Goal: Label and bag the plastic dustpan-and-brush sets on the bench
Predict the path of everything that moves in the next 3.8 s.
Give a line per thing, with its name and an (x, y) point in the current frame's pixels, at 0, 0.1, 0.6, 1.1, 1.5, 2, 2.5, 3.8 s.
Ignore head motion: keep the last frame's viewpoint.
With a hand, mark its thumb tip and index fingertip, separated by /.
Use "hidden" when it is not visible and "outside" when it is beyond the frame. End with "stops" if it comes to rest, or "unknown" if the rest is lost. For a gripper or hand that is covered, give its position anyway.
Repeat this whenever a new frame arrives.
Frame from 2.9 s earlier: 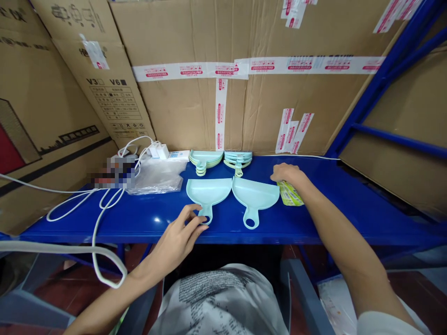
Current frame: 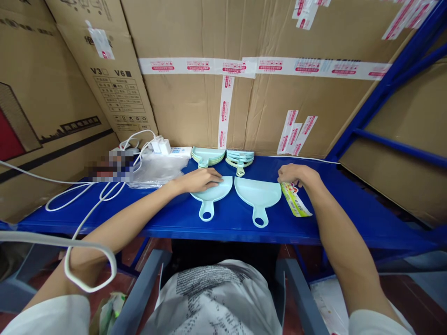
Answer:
left hand: (217, 184)/(224, 183) (218, 185)/(224, 184) (214, 167)/(214, 170) (218, 184)/(223, 179) (218, 192)/(224, 183) (216, 185)/(225, 183) (216, 184)/(224, 183) (191, 143)/(196, 143)
right hand: (281, 183)/(283, 183) (280, 170)/(281, 169) (249, 312)/(219, 297) unknown

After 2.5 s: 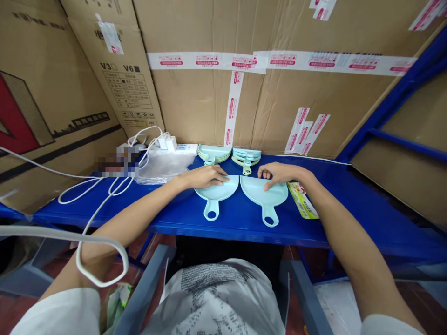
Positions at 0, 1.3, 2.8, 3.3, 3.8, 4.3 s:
light blue hand brush: hidden (240, 157) (214, 189) stops
light blue hand brush: hidden (240, 160) (262, 191) stops
left hand: (223, 182)/(230, 181) (198, 140)/(203, 140) (209, 152)/(213, 153) (210, 153)/(213, 154) (211, 155)/(214, 155) (213, 156)/(216, 156)
right hand: (262, 188)/(261, 177) (236, 176)/(239, 182) (264, 218)/(256, 196) (272, 214)/(255, 201) (248, 230)/(236, 199) (224, 199)/(209, 194)

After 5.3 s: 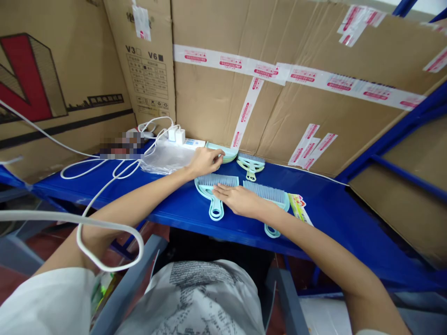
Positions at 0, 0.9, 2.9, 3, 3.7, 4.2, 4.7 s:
yellow-green paper label: hidden hidden (303, 211) (303, 211) (301, 213) (311, 201) (269, 191)
left hand: (221, 158)/(224, 157) (222, 158)/(224, 158) (286, 268)/(297, 292) (261, 214)/(268, 226) (201, 147)/(203, 147) stops
right hand: (230, 199)/(212, 193) (221, 207)/(222, 207) (253, 155)/(242, 152) (276, 139)/(268, 138) (293, 201)/(295, 195) (318, 181)/(316, 181) (280, 188)/(280, 186)

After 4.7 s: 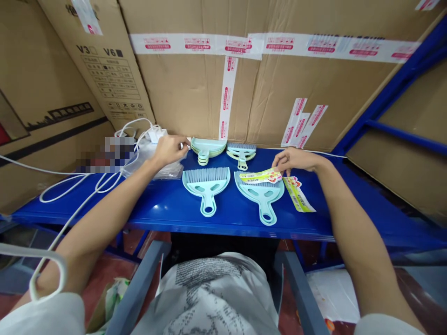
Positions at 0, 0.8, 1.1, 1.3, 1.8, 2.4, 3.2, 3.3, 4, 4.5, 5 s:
yellow-green paper label: (261, 177) (245, 180) (245, 180) (245, 180) (255, 178) (257, 179) stops
yellow-green paper label: (298, 195) (236, 162) (214, 176) (215, 175) (212, 174) stops
left hand: (185, 147)/(189, 146) (207, 147)/(212, 142) (215, 155)/(223, 165) (217, 171)/(219, 168) (211, 177)/(213, 175) (212, 178)/(216, 175) (211, 179)/(215, 175) (212, 177)/(215, 173) (207, 222)/(206, 218) (206, 221)/(203, 220) (204, 178)/(208, 174)
right hand: (272, 172)/(273, 170) (255, 161)/(259, 160) (231, 171)/(238, 173) (231, 170)/(236, 173) (259, 183)/(252, 175) (259, 182)/(257, 177) (255, 172)/(253, 171) (255, 170)/(253, 169) (256, 168)/(253, 168) stops

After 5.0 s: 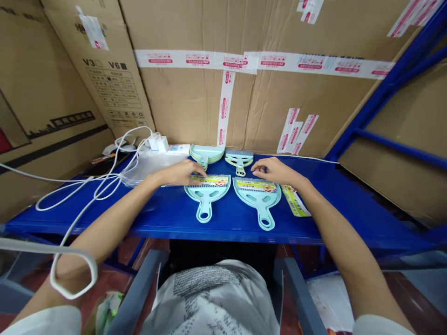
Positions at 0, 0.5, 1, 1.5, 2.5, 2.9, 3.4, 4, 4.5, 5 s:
light blue plastic dustpan: (207, 193) (207, 192) (207, 193) (208, 192) (207, 192) (206, 193) (210, 191) (227, 170) (228, 159) (229, 161)
light blue hand brush: (207, 192) (207, 191) (207, 192) (208, 191) (207, 191) (206, 192) (210, 191) (226, 170) (226, 160) (227, 162)
yellow-green paper label: (208, 181) (209, 181) (208, 182) (210, 182) (207, 181) (207, 182) (210, 182) (228, 160) (236, 159) (239, 162)
left hand: (204, 184)/(207, 180) (205, 185)/(207, 182) (208, 175)/(206, 178) (206, 185)/(209, 174) (195, 200)/(210, 172) (192, 204)/(210, 170) (196, 207)/(214, 168) (204, 158)/(207, 138) (211, 164)/(212, 154) (210, 164)/(213, 155)
right hand: (254, 173)/(252, 174) (254, 173)/(252, 174) (252, 175)/(250, 174) (230, 198)/(220, 164) (223, 204)/(212, 162) (225, 203)/(212, 160) (213, 177)/(214, 170) (239, 165)/(233, 154) (244, 169)/(238, 151) (238, 171)/(233, 159)

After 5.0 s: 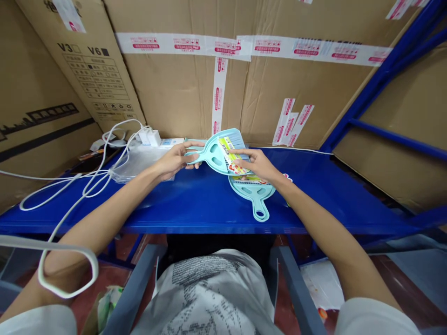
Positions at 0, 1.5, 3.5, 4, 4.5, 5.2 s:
light blue plastic dustpan: (223, 154) (224, 153) (234, 147) (234, 147) (236, 144) (244, 138)
light blue hand brush: (221, 154) (222, 153) (231, 146) (231, 146) (233, 143) (242, 137)
yellow-green paper label: (233, 154) (238, 156) (246, 148) (247, 148) (248, 146) (258, 140)
clear plastic bag: (141, 161) (141, 161) (158, 166) (160, 165) (159, 158) (196, 198)
left hand: (203, 157)/(206, 147) (200, 149)/(203, 147) (164, 166)/(154, 159) (156, 170)/(156, 165) (159, 144)/(159, 131) (212, 177)/(223, 181)
right hand: (233, 163)/(227, 152) (232, 164)/(232, 139) (241, 154)/(243, 132) (240, 155)/(243, 132) (243, 152)/(246, 130) (253, 146)/(255, 124)

